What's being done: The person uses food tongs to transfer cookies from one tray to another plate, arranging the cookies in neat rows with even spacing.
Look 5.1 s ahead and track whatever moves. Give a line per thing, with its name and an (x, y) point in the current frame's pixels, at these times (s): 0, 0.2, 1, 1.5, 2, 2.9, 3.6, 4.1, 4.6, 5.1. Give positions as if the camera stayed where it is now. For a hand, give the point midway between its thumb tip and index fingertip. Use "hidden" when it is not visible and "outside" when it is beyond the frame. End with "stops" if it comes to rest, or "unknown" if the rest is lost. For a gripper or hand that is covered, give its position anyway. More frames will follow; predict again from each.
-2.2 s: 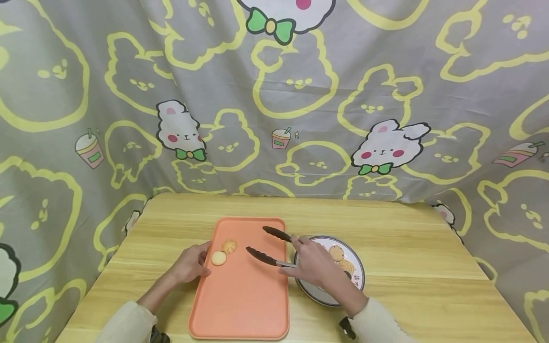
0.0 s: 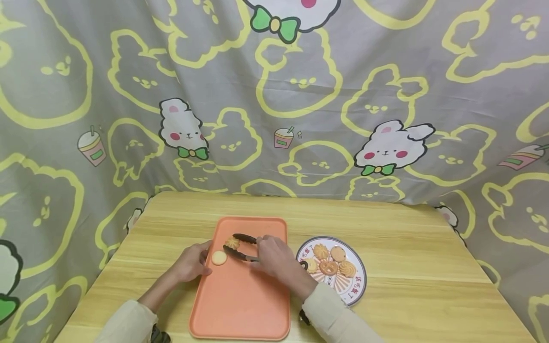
black-tipped metal food tongs: (255, 251) (256, 250) (276, 252) (304, 258) (331, 271) (356, 297) (347, 286) (306, 267) (270, 262) (254, 259)
golden flower-shaped cookie: (232, 244) (232, 244) (247, 244) (274, 248) (297, 258) (319, 281) stops
right hand: (254, 262) (255, 262) (273, 259) (304, 263) (332, 277) (357, 300) (347, 291) (306, 272) (269, 265) (254, 264)

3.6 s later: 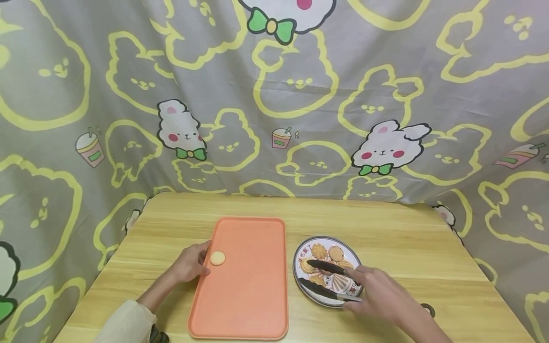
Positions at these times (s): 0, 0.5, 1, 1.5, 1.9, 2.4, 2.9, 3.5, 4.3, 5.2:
black-tipped metal food tongs: (344, 285) (304, 267) (268, 262) (252, 259) (244, 260) (243, 259) (260, 261) (291, 265) (336, 280) (368, 294)
pale round cookie: (218, 257) (218, 257) (218, 257) (218, 257) (218, 257) (218, 254) (233, 255) (260, 256) (300, 268) (334, 279)
right hand: (345, 290) (304, 272) (267, 264) (252, 264) (243, 270) (244, 272) (259, 267) (290, 270) (337, 285) (373, 302)

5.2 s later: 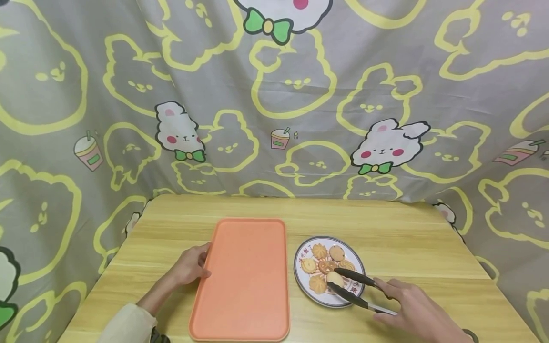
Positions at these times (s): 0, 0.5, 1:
black-tipped metal food tongs: (369, 293) (372, 297) (376, 276)
right hand: (374, 302) (376, 304) (380, 281)

